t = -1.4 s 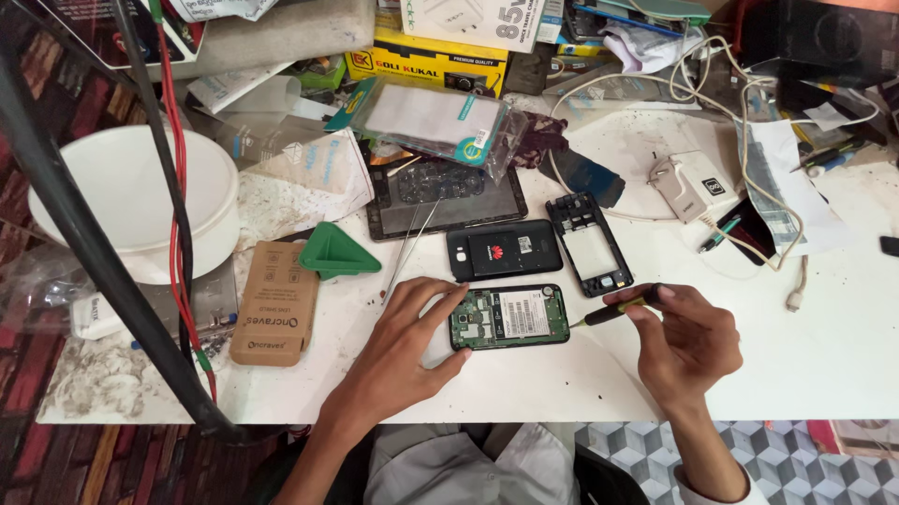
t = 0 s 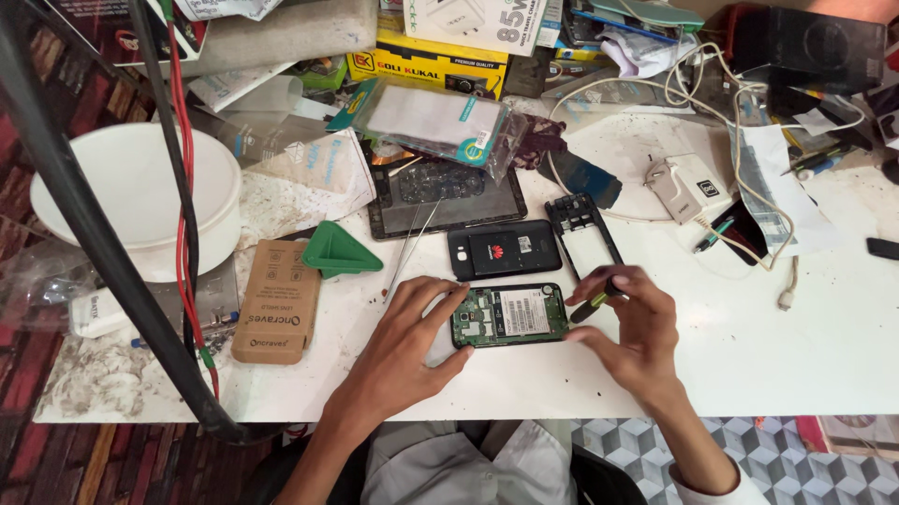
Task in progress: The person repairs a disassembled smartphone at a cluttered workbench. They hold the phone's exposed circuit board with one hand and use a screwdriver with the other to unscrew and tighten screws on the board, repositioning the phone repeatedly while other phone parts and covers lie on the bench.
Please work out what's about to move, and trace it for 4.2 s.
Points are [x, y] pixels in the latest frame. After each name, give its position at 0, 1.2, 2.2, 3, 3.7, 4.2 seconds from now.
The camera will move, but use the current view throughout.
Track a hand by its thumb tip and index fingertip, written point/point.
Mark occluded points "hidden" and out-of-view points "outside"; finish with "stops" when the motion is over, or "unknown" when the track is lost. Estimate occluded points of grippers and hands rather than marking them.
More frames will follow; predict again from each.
right hand: [571, 335]/[621, 281] [587, 319]/[624, 270] [576, 314]/[623, 268] [569, 317]/[621, 270] [572, 328]/[624, 275] [583, 308]/[625, 257]

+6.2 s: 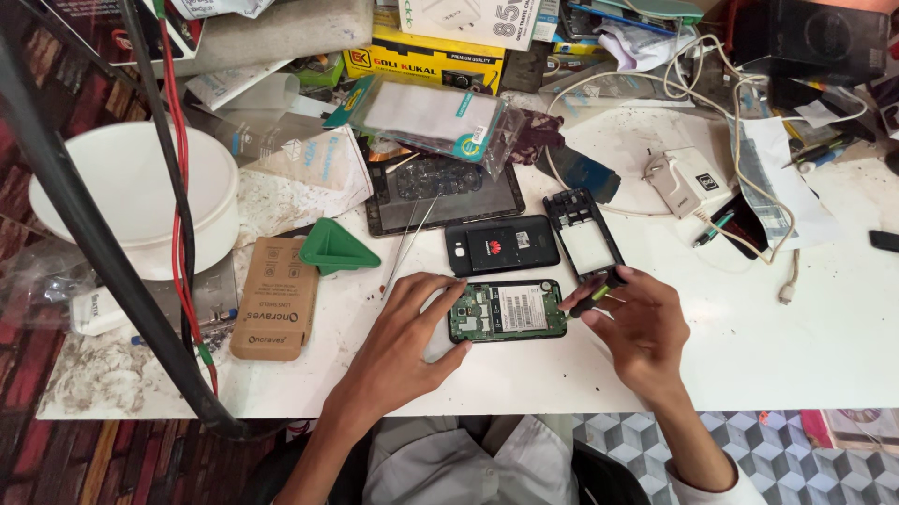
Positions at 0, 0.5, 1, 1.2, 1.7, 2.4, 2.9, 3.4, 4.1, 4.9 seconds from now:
black and yellow-green screwdriver: [594, 296] [608, 289] [601, 302] [580, 321] [576, 319] [581, 323] [582, 321] [614, 332] [626, 353] [624, 366]
right hand: [583, 318]/[618, 268] [588, 309]/[640, 265] [594, 318]/[597, 291] [564, 329]/[570, 314] [561, 328]/[568, 314] [565, 336]/[566, 309] [565, 335]/[566, 307] [571, 328]/[579, 302] [626, 368]/[595, 309] [602, 352]/[587, 324]

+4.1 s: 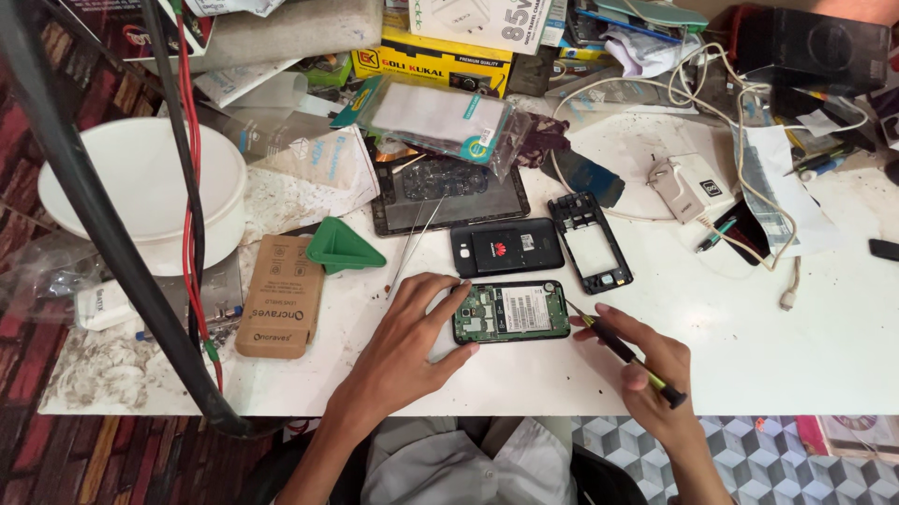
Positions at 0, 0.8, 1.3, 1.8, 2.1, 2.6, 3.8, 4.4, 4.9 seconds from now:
black and yellow-green screwdriver: [628, 356] [625, 370] [575, 395] [559, 401] [539, 403] [543, 403] [558, 407] [577, 344] [572, 337]
right hand: [629, 371]/[597, 312] [604, 356]/[589, 327] [554, 389]/[558, 374] [538, 395]/[540, 382] [535, 409]/[524, 383] [524, 398]/[521, 380] [540, 400]/[536, 381] [547, 350]/[543, 339] [560, 353]/[542, 331]

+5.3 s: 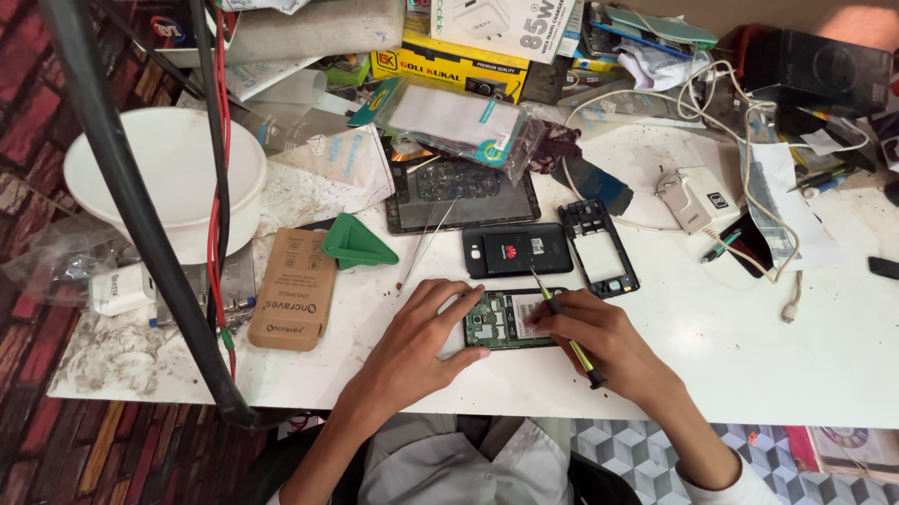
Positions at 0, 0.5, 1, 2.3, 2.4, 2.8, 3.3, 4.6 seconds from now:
black and yellow-green screwdriver: [567, 332] [547, 323] [550, 322] [528, 316] [530, 314] [557, 258] [578, 253] [571, 407]
right hand: [561, 349]/[540, 323] [549, 341]/[530, 318] [552, 337]/[530, 315] [543, 335]/[517, 315] [544, 336]/[517, 313] [555, 277]/[545, 255] [557, 265]/[558, 252] [552, 400]/[554, 390]

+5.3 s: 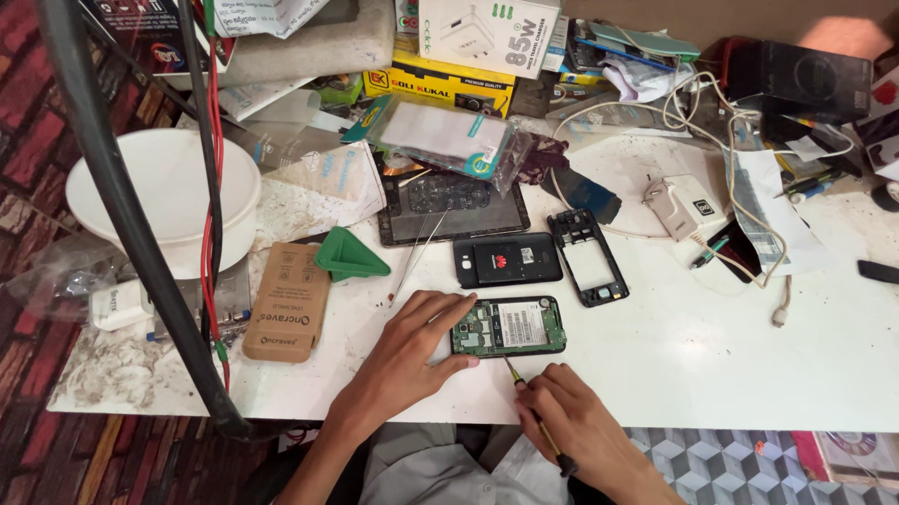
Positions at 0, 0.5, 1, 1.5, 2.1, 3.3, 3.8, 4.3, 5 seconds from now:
black and yellow-green screwdriver: [539, 418] [550, 401] [533, 423] [534, 412] [535, 397] [530, 418] [519, 416] [528, 398] [524, 411]
right hand: [521, 406]/[524, 400] [528, 389]/[535, 385] [519, 417]/[516, 399] [523, 419]/[520, 393] [514, 382]/[524, 378] [515, 418]/[507, 397] [509, 411]/[502, 395] [507, 388]/[512, 380] [519, 423]/[508, 398]

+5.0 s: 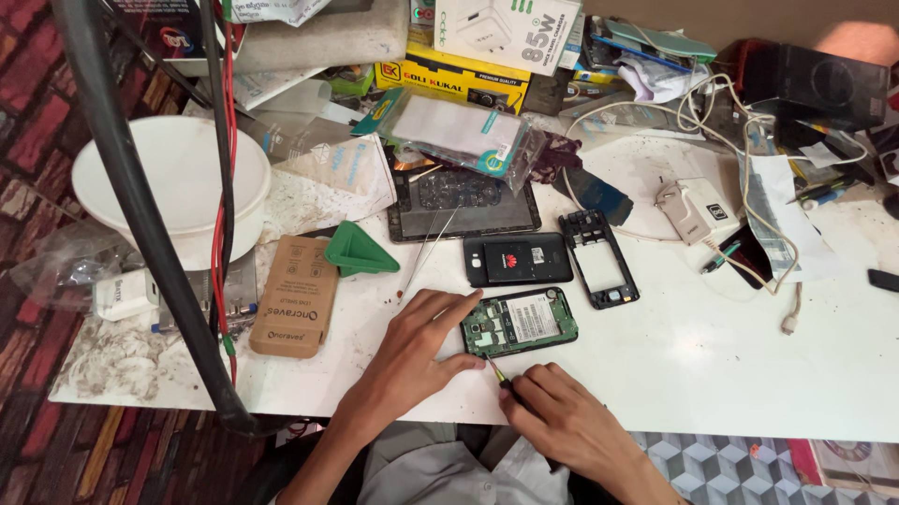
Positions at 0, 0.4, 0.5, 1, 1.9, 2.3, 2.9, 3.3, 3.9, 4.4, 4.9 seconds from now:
opened smartphone with green circuit board: [518, 321] [518, 318] [518, 317] [518, 317] [518, 319] [519, 319] [512, 315] [505, 340] [492, 338] stops
black and yellow-green screwdriver: [527, 411] [530, 411] [527, 409] [522, 407] [526, 409] [536, 409] [589, 366] [542, 411] [579, 392] stops
left hand: [477, 370]/[478, 293] [480, 371]/[477, 287] [480, 370]/[476, 286] [479, 366]/[477, 285] [485, 371]/[475, 306] [487, 369]/[478, 302] [466, 343]/[471, 289] [457, 327]/[461, 289] [499, 409]/[495, 298] [470, 385]/[492, 292] [490, 375]/[474, 304]
right hand: [521, 422]/[511, 397] [508, 407]/[515, 394] [507, 407]/[519, 397] [500, 397]/[517, 391] [509, 401]/[519, 396] [513, 401]/[518, 391] [560, 365]/[564, 350] [518, 415]/[520, 399] [559, 390]/[555, 359] [557, 387]/[562, 380] [562, 387]/[564, 382]

